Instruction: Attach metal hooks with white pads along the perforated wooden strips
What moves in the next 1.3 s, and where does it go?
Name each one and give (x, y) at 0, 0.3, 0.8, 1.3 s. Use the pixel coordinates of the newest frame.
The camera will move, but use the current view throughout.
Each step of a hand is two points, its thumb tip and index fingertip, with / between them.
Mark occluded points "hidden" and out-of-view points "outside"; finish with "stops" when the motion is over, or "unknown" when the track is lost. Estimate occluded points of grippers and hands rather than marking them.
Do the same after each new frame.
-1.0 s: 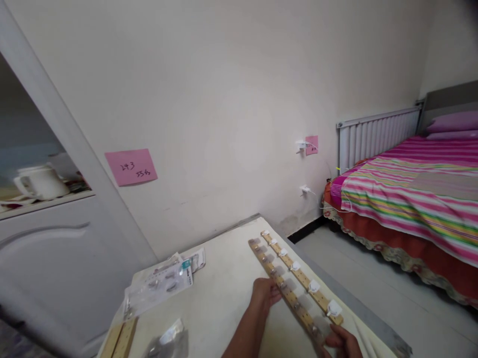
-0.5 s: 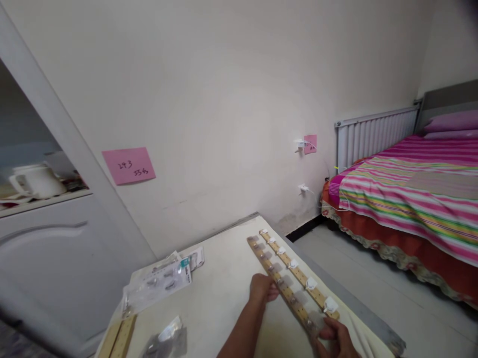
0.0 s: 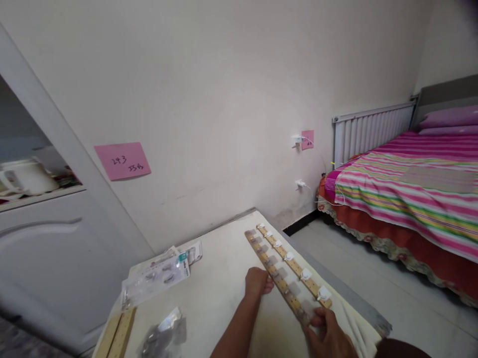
left hand: (271, 268)/(270, 269) (269, 278)/(270, 280) (300, 336)/(303, 315) (297, 331)/(304, 316)
right hand: (312, 322)/(316, 315) (315, 330)/(317, 321) (322, 340)/(309, 323) (320, 341)/(306, 323)

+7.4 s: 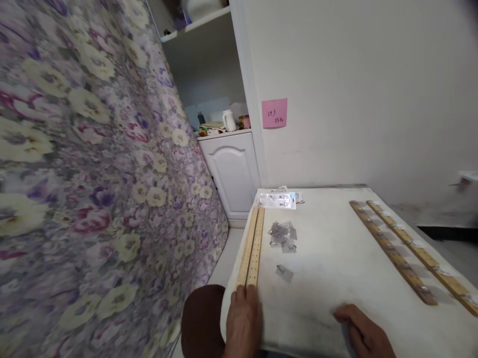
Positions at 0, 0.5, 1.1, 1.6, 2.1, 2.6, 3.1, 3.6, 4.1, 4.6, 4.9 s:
pale perforated wooden strip: (256, 249) (257, 249) (326, 295) (340, 298) (331, 298) (335, 300) (336, 301) (336, 301) (342, 302) (342, 294) (342, 295)
metal hook with translucent pad: (285, 272) (285, 272) (285, 272) (285, 272) (285, 272) (285, 272) (285, 272) (284, 269) (286, 270) (305, 264) (289, 263)
left hand: (253, 306)/(256, 295) (258, 284)/(255, 272) (274, 326)/(282, 303) (269, 296)/(284, 285) (255, 299)/(254, 278) (256, 305)/(255, 286) (256, 302)/(256, 284) (258, 305)/(257, 286) (263, 303)/(266, 282) (267, 282)/(277, 275) (265, 282)/(266, 266)
right hand: (348, 324)/(337, 319) (344, 323)/(337, 320) (371, 291)/(364, 281) (383, 307)/(377, 319) (362, 312)/(356, 294) (332, 296)/(325, 283) (291, 277)/(290, 269) (290, 271)/(287, 265) (293, 266)/(288, 266) (313, 262)/(309, 262) (293, 259)/(290, 256)

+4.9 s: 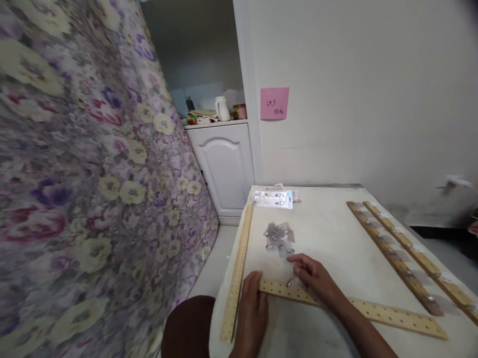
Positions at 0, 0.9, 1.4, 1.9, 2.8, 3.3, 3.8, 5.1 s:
pale perforated wooden strip: (345, 306) (332, 307) (332, 307) (332, 307) (332, 307) (343, 306) (333, 304) (313, 296)
metal hook with translucent pad: (294, 277) (259, 284) (261, 285) (261, 287) (260, 285) (261, 267) stops
left hand: (261, 293)/(262, 275) (256, 313)/(256, 291) (255, 318)/(259, 292) (255, 319)/(259, 293) (252, 317)/(258, 292) (255, 312)/(255, 293) (257, 312)/(256, 295) unknown
right hand: (294, 269)/(289, 264) (260, 272)/(255, 273) (260, 273)/(255, 274) (261, 280)/(255, 274) (261, 283)/(256, 270) (318, 306)/(311, 289) (328, 308)/(323, 299) (295, 260)/(294, 259)

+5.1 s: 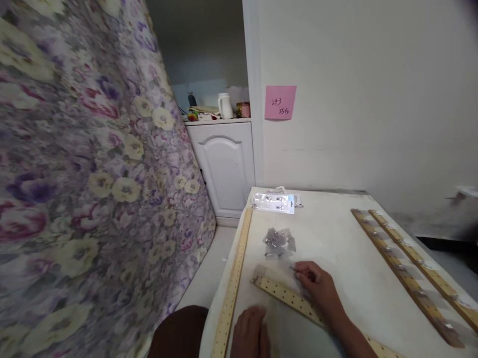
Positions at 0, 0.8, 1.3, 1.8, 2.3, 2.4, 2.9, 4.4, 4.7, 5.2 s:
metal hook with translucent pad: (290, 267) (284, 306) (281, 296) (274, 286) stops
right hand: (297, 273)/(296, 271) (293, 309)/(289, 298) (284, 290)/(281, 288) (280, 280)/(279, 280) stops

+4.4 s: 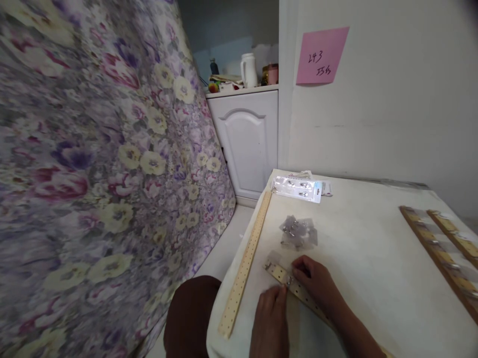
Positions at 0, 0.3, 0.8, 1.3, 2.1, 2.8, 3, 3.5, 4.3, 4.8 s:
left hand: (279, 317)/(290, 287) (278, 315)/(288, 288) (280, 289)/(288, 284) (279, 288)/(288, 290) (279, 289)/(286, 297) (281, 288)/(289, 293) (282, 288)/(289, 293) (280, 287)/(287, 289) (275, 293)/(282, 298) (276, 292)/(283, 298)
right hand: (295, 271)/(294, 272) (296, 271)/(294, 272) (297, 272)/(294, 272) (297, 271)/(295, 272) (296, 271)/(295, 272) (293, 274)/(295, 272) (292, 274)/(295, 271) (292, 274)/(293, 264) (304, 250)/(297, 244) (311, 251)/(306, 251)

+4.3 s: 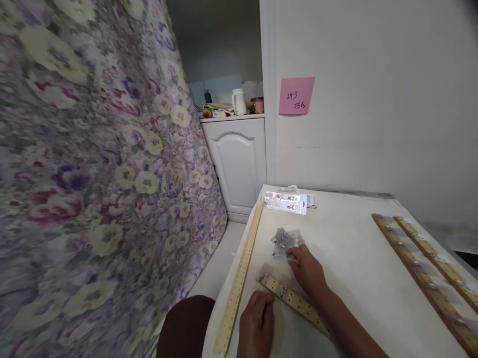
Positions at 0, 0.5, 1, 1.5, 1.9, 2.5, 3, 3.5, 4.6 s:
metal hook with translucent pad: (289, 254) (292, 259) (291, 260) (308, 317) (314, 324) (309, 311) (308, 306) stops
left hand: (270, 304)/(277, 309) (270, 303)/(277, 309) (271, 303)/(278, 308) (309, 328)/(305, 306) (319, 334)/(313, 332) (307, 331)/(303, 316) (306, 344)/(308, 315) stops
right hand: (295, 261)/(289, 256) (301, 261)/(297, 261) (295, 264)/(294, 269) (312, 319)/(315, 325) (327, 314)/(321, 302) (317, 300)/(313, 297) (313, 294)/(308, 293) stops

